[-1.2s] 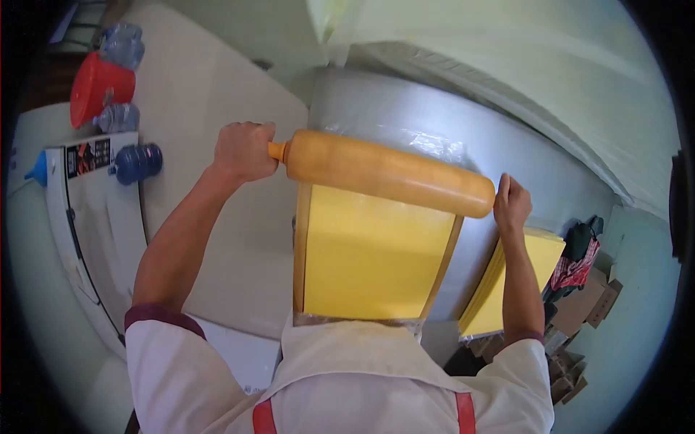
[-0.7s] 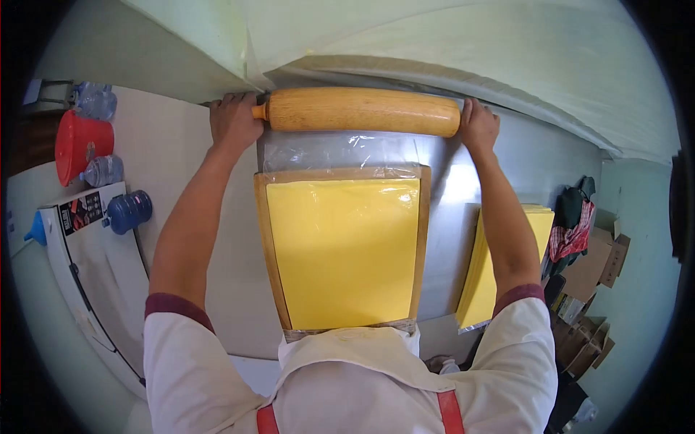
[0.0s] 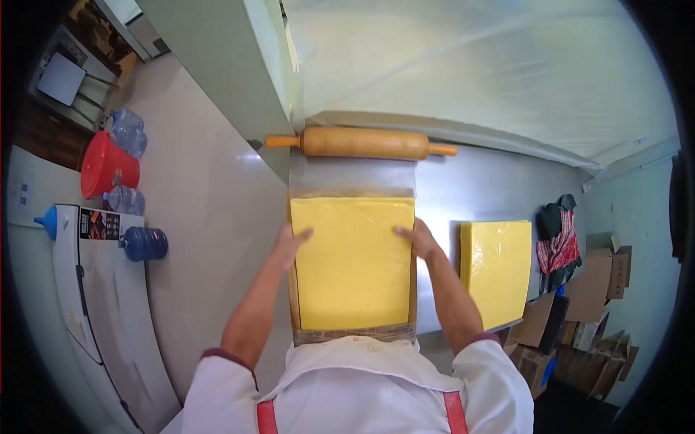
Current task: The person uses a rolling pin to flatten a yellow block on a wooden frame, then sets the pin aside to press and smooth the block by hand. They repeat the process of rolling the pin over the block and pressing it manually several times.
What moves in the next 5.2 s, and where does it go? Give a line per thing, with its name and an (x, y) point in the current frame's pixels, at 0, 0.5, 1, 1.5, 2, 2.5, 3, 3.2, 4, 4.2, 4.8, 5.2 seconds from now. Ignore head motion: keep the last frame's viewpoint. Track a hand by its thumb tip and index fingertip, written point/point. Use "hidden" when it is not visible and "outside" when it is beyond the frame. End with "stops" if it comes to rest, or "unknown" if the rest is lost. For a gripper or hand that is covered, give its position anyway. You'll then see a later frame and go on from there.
plastic-wrapped yellow slab: (354, 264) (383, 251) (355, 274) (353, 261) stops
left hand: (310, 226)/(311, 217) (331, 276)/(315, 241) (311, 283)/(296, 263) (342, 225)/(327, 199) (333, 284)/(319, 257) (326, 266)/(312, 241) (335, 306)/(326, 280) (336, 306)/(325, 280) (338, 307)/(326, 280) (338, 306)/(327, 279) (330, 238)/(315, 212) (288, 178)/(273, 152)
right hand: (394, 226)/(393, 213) (376, 255)/(361, 235) (399, 293)/(410, 271) (360, 237)/(383, 212) (313, 220)/(335, 193) (337, 249)/(346, 220) (343, 275)/(361, 248) (303, 232)/(324, 205) (294, 236)/(303, 209) (330, 231)/(340, 206) (434, 211)/(439, 194) (433, 157)/(436, 156)

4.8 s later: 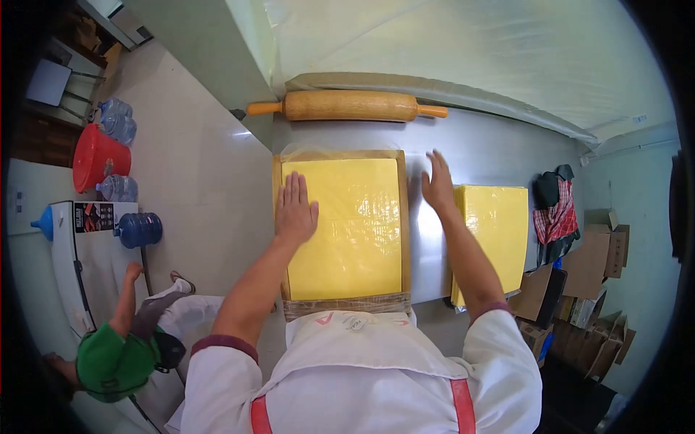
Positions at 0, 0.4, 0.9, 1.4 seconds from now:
wooden rolling pin: (351, 105) (351, 110) (344, 234) (342, 138)
left hand: (315, 203)/(299, 176) (270, 143)/(254, 118) (262, 233)/(257, 229) (268, 140)/(265, 139)
right hand: (425, 173)/(429, 155) (422, 117)/(425, 118) (421, 226)/(424, 224) (409, 132)/(414, 132)

